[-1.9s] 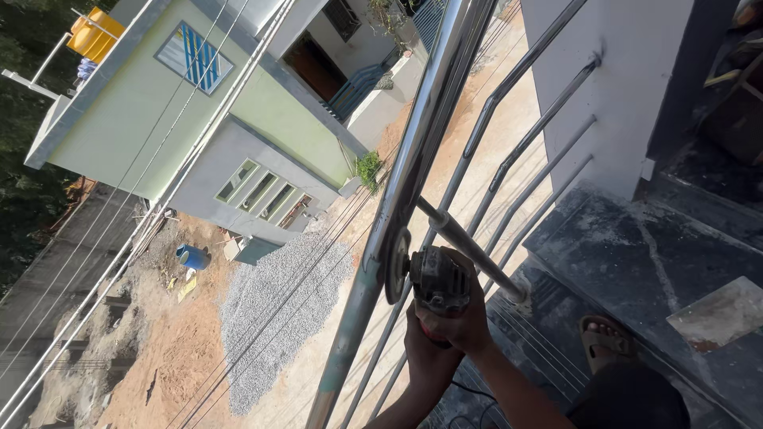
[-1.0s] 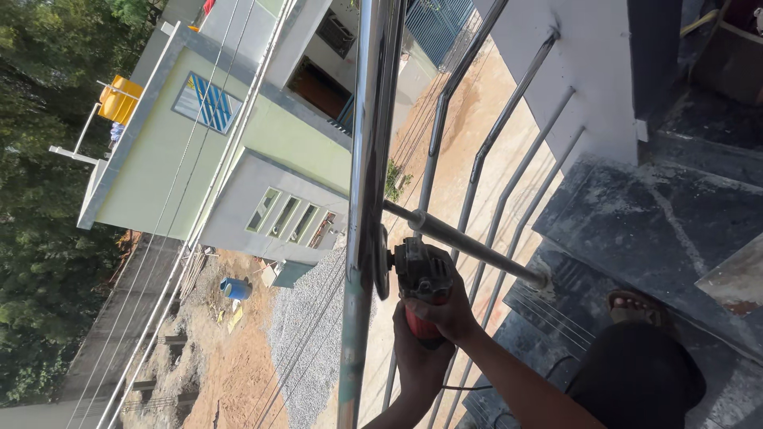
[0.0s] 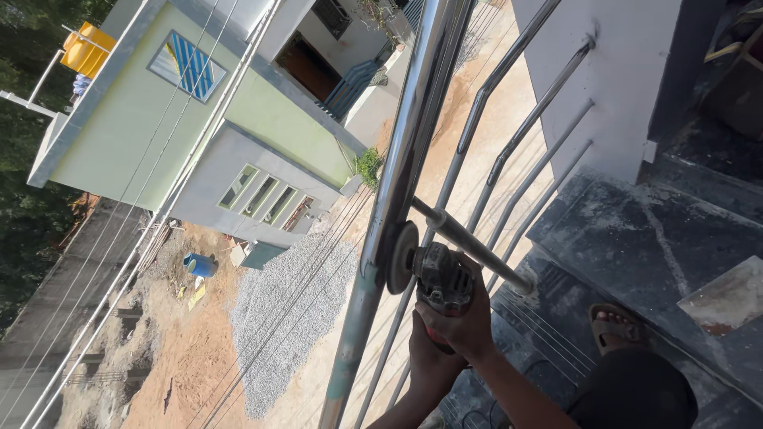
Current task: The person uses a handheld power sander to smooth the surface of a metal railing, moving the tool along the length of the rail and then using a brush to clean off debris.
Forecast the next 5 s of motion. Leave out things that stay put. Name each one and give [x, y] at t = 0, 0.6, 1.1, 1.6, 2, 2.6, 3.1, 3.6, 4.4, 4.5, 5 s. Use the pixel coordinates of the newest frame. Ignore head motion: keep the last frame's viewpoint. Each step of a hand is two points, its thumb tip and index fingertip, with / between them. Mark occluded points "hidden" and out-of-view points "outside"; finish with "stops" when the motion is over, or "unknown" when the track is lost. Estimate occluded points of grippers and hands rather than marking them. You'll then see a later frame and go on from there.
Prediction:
red and black angle grinder with polishing disc: [435, 276] [413, 246] [386, 237] [405, 192] [414, 188] [417, 191] [430, 181] [416, 190] [413, 192] [411, 193] [405, 226]
left hand: [479, 349]/[440, 311] [457, 305]/[420, 277] [427, 259]/[411, 240] [437, 227]/[433, 216] [448, 218]/[443, 203] [456, 218]/[450, 201] [462, 215]/[458, 209] [458, 213]/[449, 198] [446, 225]/[443, 222] [444, 228]/[440, 220] [440, 252]/[432, 234]
right hand: [421, 313]/[450, 262] [400, 271]/[423, 224] [376, 253]/[400, 206] [391, 224]/[412, 177] [401, 213]/[422, 170] [404, 207]/[424, 164] [411, 206]/[431, 164] [410, 209]/[424, 166] [394, 212]/[413, 171] [393, 209]/[416, 171] [390, 239]/[411, 198]

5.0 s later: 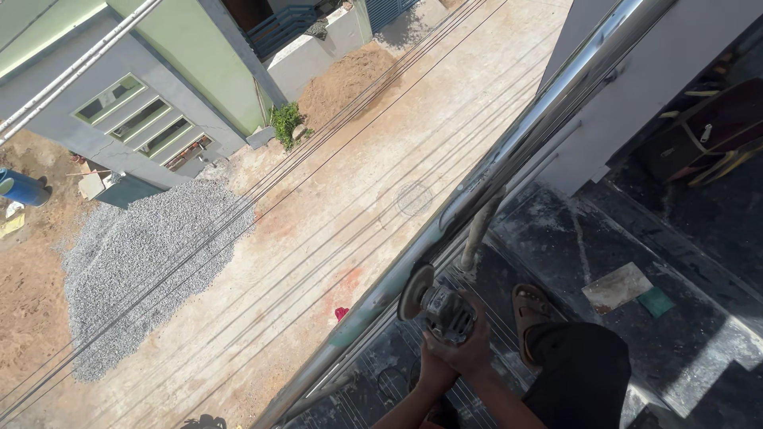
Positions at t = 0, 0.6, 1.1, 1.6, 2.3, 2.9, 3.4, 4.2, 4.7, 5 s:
red and black angle grinder with polishing disc: [442, 310] [449, 309] [454, 295] [454, 266] [458, 268] [470, 252] [488, 249] [501, 277] [489, 279] [496, 281]
left hand: [472, 348]/[467, 323] [472, 342]/[448, 317] [476, 328]/[474, 307] [510, 319]/[489, 281] [530, 320]/[508, 290] [522, 308]/[499, 273] [533, 306]/[522, 272] [529, 330]/[505, 323] [524, 328]/[497, 305] [524, 327]/[491, 303]
right hand: [430, 330]/[467, 287] [434, 332]/[462, 292] [438, 319]/[476, 277] [443, 301]/[483, 249] [441, 302]/[498, 236] [453, 290]/[501, 237] [469, 284]/[519, 237] [479, 305]/[524, 255] [479, 302]/[513, 258] [483, 308]/[515, 262]

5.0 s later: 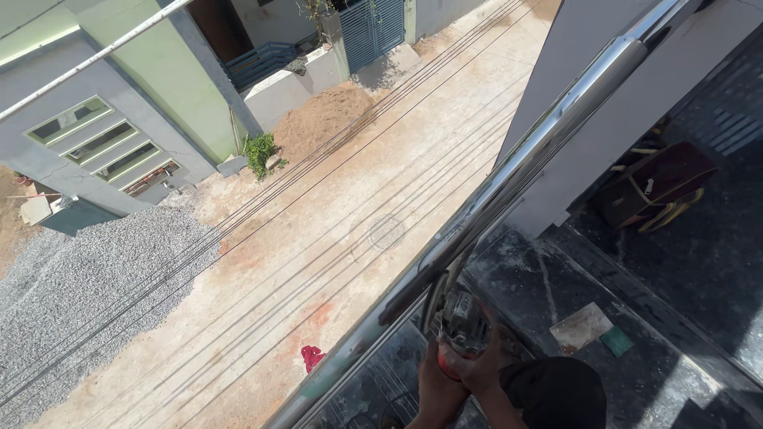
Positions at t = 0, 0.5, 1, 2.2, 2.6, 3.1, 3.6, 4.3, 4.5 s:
red and black angle grinder with polishing disc: [459, 319] [447, 320] [446, 288] [435, 259] [445, 248] [426, 267] [408, 274] [429, 235] [388, 278]
left hand: [484, 368]/[453, 341] [474, 358]/[453, 337] [491, 360]/[481, 319] [507, 314]/[509, 305] [503, 314]/[495, 288] [497, 315]/[493, 295] [476, 305]/[482, 296] [485, 290]/[493, 289] [470, 315]/[479, 311]
right hand: [445, 346]/[477, 300] [435, 346]/[469, 297] [426, 323]/[472, 275] [428, 293]/[465, 230] [428, 287]/[471, 231] [420, 296]/[456, 241] [409, 303]/[436, 240] [413, 277]/[448, 217] [389, 309]/[410, 239]

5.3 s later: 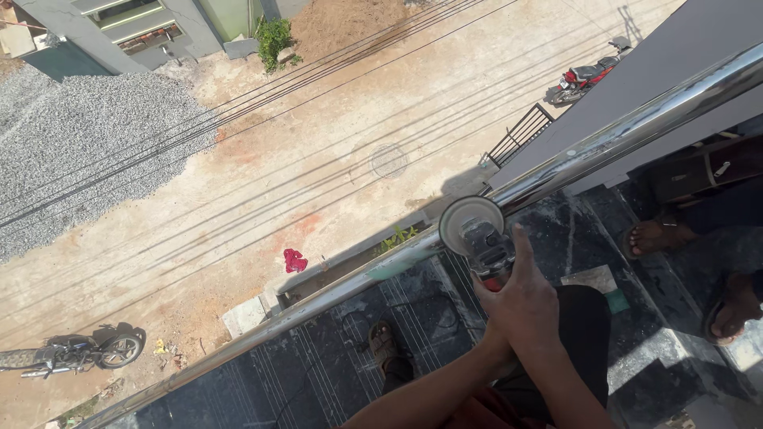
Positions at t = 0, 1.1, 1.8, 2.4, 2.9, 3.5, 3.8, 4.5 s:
red and black angle grinder with polishing disc: [483, 244] [478, 261] [424, 312] [458, 309] [454, 331] stops
left hand: [539, 304]/[543, 298] [530, 326]/[540, 324] [476, 363]/[465, 330] [482, 370]/[476, 344] [487, 381]/[481, 352] [485, 377]/[480, 352] [492, 382]/[486, 353] [475, 364]/[469, 347]
right hand: [472, 281]/[518, 226] [474, 306]/[514, 249] [424, 348]/[462, 297] [444, 348]/[494, 308] [440, 362]/[494, 321] [444, 362]/[498, 320] [450, 360]/[500, 318] [444, 351]/[489, 310]

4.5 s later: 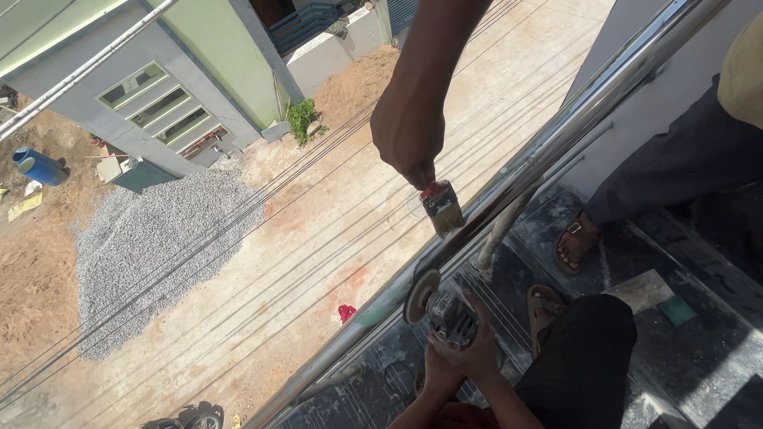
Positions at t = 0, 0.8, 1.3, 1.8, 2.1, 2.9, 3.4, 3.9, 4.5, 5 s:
red and black angle grinder with polishing disc: [445, 313] [452, 299] [462, 270] [509, 140] [518, 126] [545, 131] [527, 129] [521, 139] [539, 130] [531, 159]
left hand: [474, 350]/[467, 334] [465, 330]/[449, 320] [510, 315]/[494, 288] [580, 182]/[594, 185] [595, 159]/[608, 158] [606, 180]/[617, 185] [601, 169]/[626, 175] [615, 170]/[637, 179] [608, 166]/[636, 175] [624, 193]/[641, 198]
right hand: [435, 335]/[470, 290] [436, 325]/[468, 281] [451, 296]/[482, 249] [505, 178]/[537, 103] [520, 155]/[555, 80] [533, 162]/[579, 98] [524, 169]/[550, 99] [526, 165]/[550, 99] [540, 163]/[575, 92] [539, 181]/[564, 109]

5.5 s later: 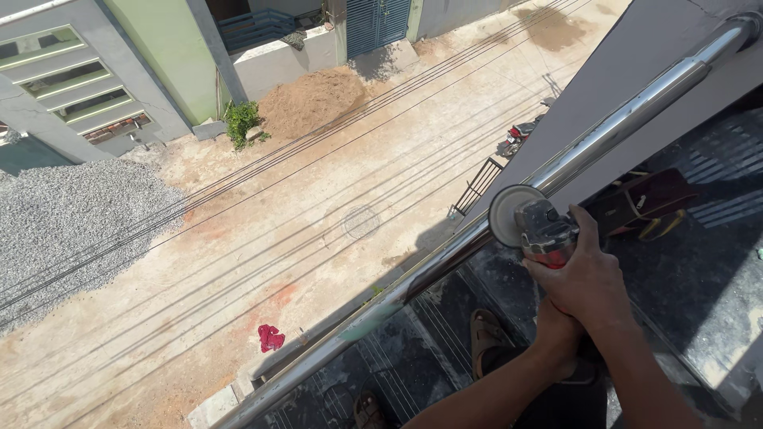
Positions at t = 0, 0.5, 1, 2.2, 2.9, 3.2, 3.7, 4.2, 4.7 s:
red and black angle grinder with polishing disc: [536, 230] [530, 241] [496, 246] [486, 283] [459, 322] [469, 345] [452, 360] [460, 363] [388, 356]
left hand: [600, 298]/[595, 291] [584, 306]/[579, 290] [563, 294]/[580, 294] [541, 352]/[530, 334] [494, 382]/[465, 344] [508, 406]/[479, 361] [483, 423]/[456, 381] [463, 422]/[439, 388] [433, 424]/[409, 386]
right hand: [525, 267]/[575, 207] [514, 282]/[561, 224] [500, 283]/[534, 217] [474, 323]/[521, 262] [448, 357]/[495, 314] [456, 379]/[506, 336] [444, 398]/[497, 356] [438, 385]/[487, 351] [380, 402]/[423, 349]

